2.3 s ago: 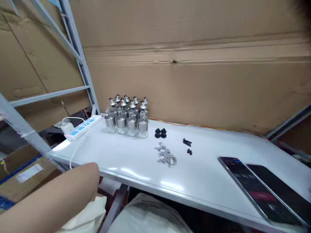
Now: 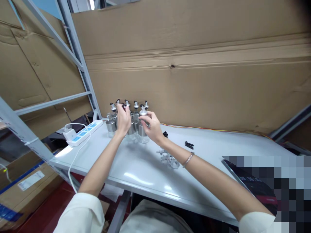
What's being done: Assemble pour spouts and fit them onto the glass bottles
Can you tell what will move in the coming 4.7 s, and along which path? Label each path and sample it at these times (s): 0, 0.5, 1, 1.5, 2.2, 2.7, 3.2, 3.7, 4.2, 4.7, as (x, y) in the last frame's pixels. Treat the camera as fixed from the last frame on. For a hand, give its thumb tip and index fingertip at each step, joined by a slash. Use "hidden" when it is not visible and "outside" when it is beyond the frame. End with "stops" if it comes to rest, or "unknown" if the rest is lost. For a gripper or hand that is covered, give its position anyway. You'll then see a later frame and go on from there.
glass bottle with steel sleeve: (143, 129) (142, 132) (143, 132) (143, 132) (143, 132) (143, 132) (142, 131) (143, 129) (143, 128) (139, 141)
glass bottle with steel sleeve and spout: (129, 123) (132, 128) (132, 128) (132, 128) (132, 128) (132, 128) (132, 128) (132, 128) (132, 127) (136, 129)
glass bottle with steel sleeve and spout: hidden hidden (126, 113) (127, 115) (117, 121) (122, 126) stops
glass bottle with steel sleeve and spout: (115, 115) (115, 115) (115, 114) (110, 112) (102, 122) (113, 123) stops
silver metal pour spout: (143, 111) (142, 117) hidden hidden hidden hidden (141, 116) (142, 115) (141, 114) (137, 125)
left hand: (128, 106)/(126, 108) (132, 111)/(131, 110) (115, 107)/(112, 102) (110, 102)/(110, 100) (95, 103)/(95, 106) (112, 110)/(108, 107) (118, 127)/(113, 120) (132, 130)/(121, 115) (136, 130)/(133, 121) (135, 129)/(136, 122)
right hand: (143, 121)/(138, 119) (141, 126)/(139, 126) (126, 107)/(123, 102) (125, 109)/(122, 105) (117, 98)/(112, 95) (117, 111)/(113, 110) (139, 134)/(145, 124) (141, 133)/(144, 123) (139, 133)/(145, 123) (137, 140)/(138, 133)

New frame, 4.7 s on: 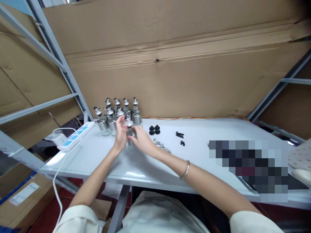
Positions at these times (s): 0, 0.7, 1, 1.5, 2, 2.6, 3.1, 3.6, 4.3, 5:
glass bottle with steel sleeve: (130, 137) (173, 162) (182, 161) (182, 158) (181, 159) (181, 155) (182, 152) (161, 138) (136, 127) (137, 127)
silver metal pour spout: (129, 122) (172, 150) (183, 148) (184, 145) (184, 148) (186, 142) (192, 137) (204, 140) (192, 142) (188, 154)
black ribbed spout stopper: hidden hidden hidden hidden hidden hidden (189, 143) (202, 143) (191, 145) hidden
small black spout cap: hidden (174, 142) (186, 142) (186, 139) (186, 145) (191, 135) (198, 133) hidden hidden hidden
left hand: (125, 126)/(125, 118) (174, 157)/(174, 149) (184, 154)/(182, 145) (184, 154)/(179, 141) (183, 155)/(184, 145) (185, 154)/(183, 145) (187, 156)/(183, 145) (169, 137)/(160, 127) (138, 118)/(136, 114) (182, 159)/(175, 151)
right hand: (129, 136)/(129, 129) (171, 166)/(167, 153) (184, 163)/(183, 152) (176, 146)/(176, 137) (178, 150)/(175, 142) (182, 145)/(178, 141) (203, 136)/(181, 139) (215, 139)/(196, 140) (198, 144)/(195, 139) (184, 151)/(182, 143)

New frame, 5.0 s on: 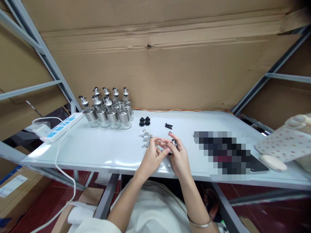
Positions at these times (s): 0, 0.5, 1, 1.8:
silver metal pour spout: (173, 144) (166, 147) (165, 151) (165, 155)
left hand: (167, 148)/(161, 141) (167, 154)/(167, 145) (169, 161)/(167, 157) (172, 160)/(168, 156)
right hand: (169, 140)/(169, 134) (167, 144)/(166, 138) (161, 152)/(162, 146) (181, 129)/(178, 130)

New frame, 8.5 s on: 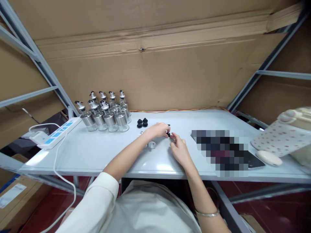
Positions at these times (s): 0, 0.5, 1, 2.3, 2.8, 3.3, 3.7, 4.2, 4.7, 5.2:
silver metal pour spout: hidden hidden hidden (166, 151) (165, 150) (165, 149) (166, 150) (162, 157) (159, 158) (157, 160)
black ribbed spout stopper: hidden hidden hidden (160, 150) (159, 149) (160, 149) (161, 150) (157, 156) (155, 157) (153, 159)
left hand: (166, 136)/(169, 134) (165, 143)/(170, 122) (166, 163)/(162, 148) unknown
right hand: (172, 143)/(170, 132) (172, 140)/(170, 139) (161, 151)/(161, 156) (165, 151)/(165, 151) (165, 150)/(166, 151) (165, 151)/(167, 151) (167, 149)/(165, 149) (164, 159)/(161, 157) (163, 160)/(158, 158) (157, 158)/(163, 172)

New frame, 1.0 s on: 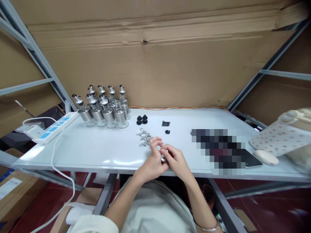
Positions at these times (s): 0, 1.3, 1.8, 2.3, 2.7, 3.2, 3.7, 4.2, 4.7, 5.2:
silver metal pour spout: hidden (167, 148) (165, 147) (165, 146) (167, 147) (163, 155) (160, 155) (158, 157) (165, 152) (176, 140)
black ribbed spout stopper: hidden (161, 147) (160, 146) (161, 146) (162, 147) (158, 153) (156, 154) (154, 156) (163, 148) (152, 115)
right hand: (162, 148)/(161, 153) (166, 148)/(166, 148) (166, 148)/(166, 148) (166, 149)/(168, 149) (168, 147)/(166, 146) (164, 156)/(162, 154) (163, 157)/(159, 155) (158, 155)/(163, 170) (170, 147)/(173, 164) (178, 142)/(171, 146)

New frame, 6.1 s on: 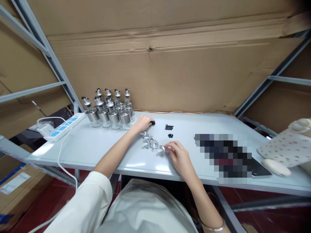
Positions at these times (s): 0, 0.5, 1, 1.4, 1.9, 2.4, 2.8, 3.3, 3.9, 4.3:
glass bottle with steel sleeve and spout: (114, 117) (114, 117) (114, 117) (114, 117) (114, 117) (114, 118) (112, 128) (144, 154) (166, 153) (166, 150)
left hand: (150, 123)/(153, 124) (151, 121)/(154, 121) (151, 151)/(158, 137) (149, 150)/(157, 138) (150, 137)/(151, 128) (115, 106)/(109, 97) (110, 116)/(107, 115) (147, 142)/(146, 134) (170, 146)/(167, 137) (169, 145)/(168, 135)
right hand: (168, 149)/(163, 148) (159, 150)/(160, 147) (167, 148)/(167, 150) (163, 149)/(160, 149) (164, 147)/(163, 149) (168, 146)/(165, 147) (169, 145)/(167, 146) (174, 143)/(170, 144) (172, 145)/(164, 136) (168, 143)/(161, 137)

